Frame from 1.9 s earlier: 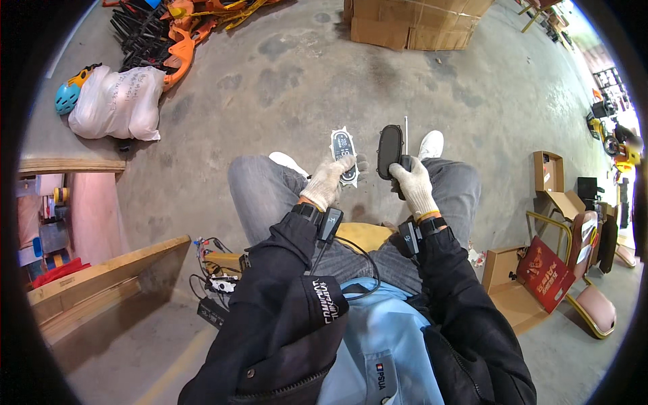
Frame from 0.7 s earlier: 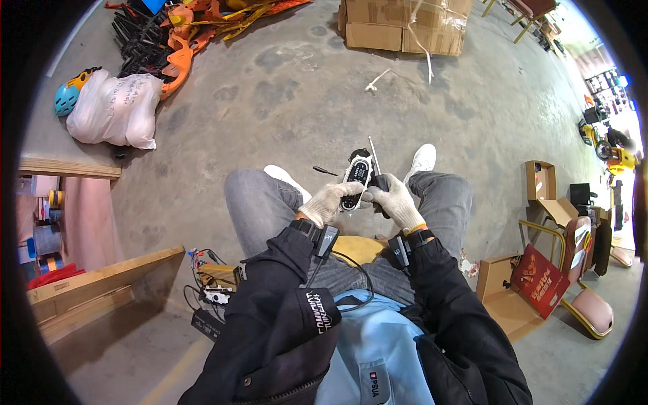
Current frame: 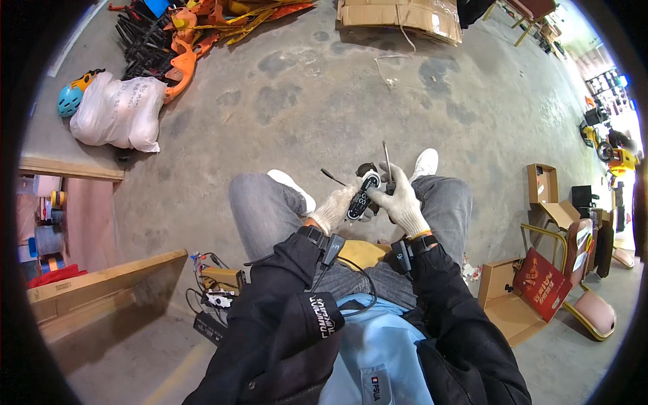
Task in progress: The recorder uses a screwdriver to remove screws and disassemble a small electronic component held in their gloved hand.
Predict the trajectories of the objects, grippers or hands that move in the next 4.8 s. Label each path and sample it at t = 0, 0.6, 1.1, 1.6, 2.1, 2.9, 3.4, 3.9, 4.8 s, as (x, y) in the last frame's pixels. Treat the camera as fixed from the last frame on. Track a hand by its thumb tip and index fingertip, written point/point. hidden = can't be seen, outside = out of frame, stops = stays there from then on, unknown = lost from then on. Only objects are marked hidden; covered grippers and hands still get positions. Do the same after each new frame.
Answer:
white-framed digital display module with cable: (362, 195) (362, 205) (361, 205) (358, 201) (349, 211) (363, 202) (366, 200) (365, 210) (370, 207)
black oval plastic cover: (367, 171) (359, 179) (351, 181) (349, 179) (342, 182) (354, 176) (359, 173) (372, 185) (383, 180)
screwdriver with red and black handle: (390, 184) (387, 194) (388, 192) (379, 190) (370, 194) (382, 196) (398, 189) (391, 193) (404, 194)
left hand: (358, 177)/(372, 192) (356, 181)/(370, 200) (355, 188)/(364, 200) (357, 200)/(359, 198) (351, 191)/(353, 202) (364, 192)/(363, 199) (369, 191)/(370, 193) (362, 192)/(374, 204) (363, 200)/(377, 197)
right hand: (371, 193)/(383, 170) (370, 199)/(380, 189) (373, 190)/(376, 182) (364, 199)/(372, 178) (360, 189)/(362, 193) (364, 202)/(372, 191) (389, 171)/(381, 178) (385, 181)/(370, 173) (403, 180)/(389, 175)

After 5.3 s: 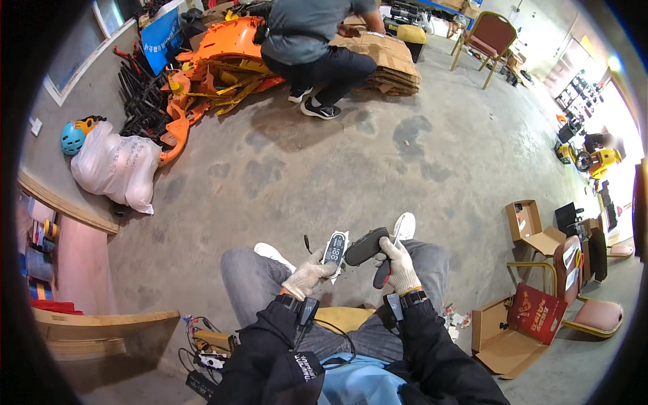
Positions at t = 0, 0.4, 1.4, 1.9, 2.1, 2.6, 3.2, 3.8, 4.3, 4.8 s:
white-framed digital display module with cable: (334, 254) (333, 261) (349, 263) (355, 257) (350, 259) (350, 264) (343, 271) (357, 268) (348, 270) (334, 257)
black oval plastic cover: (366, 246) (356, 256) hidden hidden hidden hidden hidden hidden hidden (373, 249)
screwdriver with red and black handle: (386, 259) (382, 259) (374, 256) (382, 256) (378, 255) (375, 256) (367, 261) (376, 256) (372, 259) (392, 252)
left hand: (336, 264)/(339, 253) (329, 257)/(334, 253) (346, 260)/(348, 257) (347, 272)/(350, 261) (347, 265)/(344, 266) (347, 273)/(347, 273) (344, 265)/(343, 274) (340, 260)/(333, 250) (355, 275)/(357, 266) (335, 251)/(340, 249)
right hand: (384, 239)/(382, 238) (373, 244)/(368, 242) (357, 256)/(361, 260) (369, 246)/(367, 251) (361, 254)/(363, 257) (360, 254)/(361, 256) (351, 258)/(355, 262) (359, 258)/(367, 259) (356, 259)/(361, 266) (381, 246)/(383, 241)

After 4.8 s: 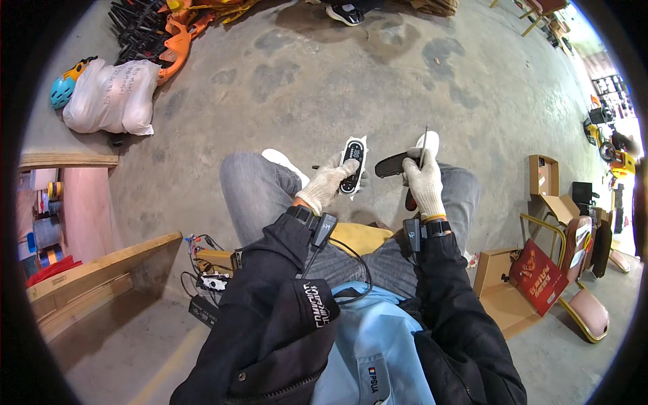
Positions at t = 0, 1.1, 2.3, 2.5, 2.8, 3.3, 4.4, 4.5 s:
white-framed digital display module with cable: (352, 166) (369, 162) hidden hidden hidden hidden hidden hidden
black oval plastic cover: (397, 163) (368, 185) (366, 179) (366, 180) (370, 177) (371, 179) (328, 159) (327, 158)
screwdriver with red and black handle: (418, 170) (401, 175) (403, 170) (401, 175) (401, 172) (400, 178) (402, 191) (401, 189)
left hand: (355, 160)/(359, 158) (363, 161)/(376, 165) (371, 185)/(369, 175) (370, 186)/(371, 177) (373, 186)/(375, 174) (370, 186)/(356, 169) (340, 147)/(339, 142) (337, 144)/(338, 142)
right hand: (406, 161)/(409, 156) (384, 172)/(382, 165) (385, 167)/(390, 159) (385, 168)/(386, 160) (384, 166)/(384, 161) (382, 174)/(385, 169) (397, 182)/(397, 177) (394, 181)/(393, 178)

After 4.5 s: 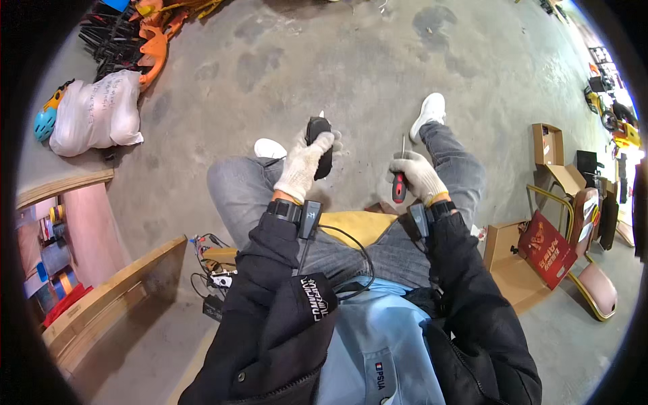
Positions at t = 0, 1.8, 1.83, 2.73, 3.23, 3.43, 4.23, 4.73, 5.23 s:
black oval plastic cover: (319, 147) (283, 120) (283, 120) (299, 147) (300, 146) (300, 145) (303, 145) (305, 143) (309, 149)
screwdriver with red and black handle: (401, 170) (357, 189) (357, 188) (365, 157) (366, 161) (366, 161) (371, 164) stops
left hand: (328, 132)/(328, 128) (292, 113)/(293, 110) (293, 113)/(294, 109) (306, 129)/(309, 127) (309, 129)/(313, 127) (309, 130)/(313, 125) (317, 135)/(320, 126) (323, 137)/(322, 129) (325, 143)/(324, 136)
right hand: (393, 162)/(392, 158) (358, 194)/(354, 193) (358, 193)/(354, 192) (374, 173)/(363, 153) (373, 178)/(363, 151) (373, 179)/(364, 155) (381, 183)/(370, 156) (388, 179)/(388, 162) (383, 175)/(381, 165)

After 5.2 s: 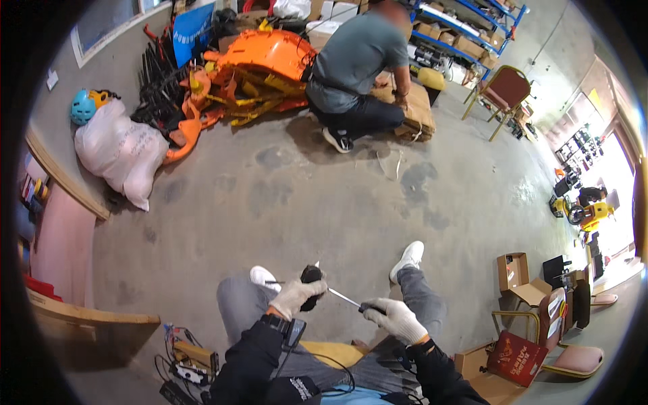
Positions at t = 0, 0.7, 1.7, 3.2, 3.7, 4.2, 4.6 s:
left hand: (325, 285)/(324, 278) (324, 286)/(321, 281) (323, 287)/(320, 281) (322, 281)/(315, 266) (324, 284)/(320, 262) stops

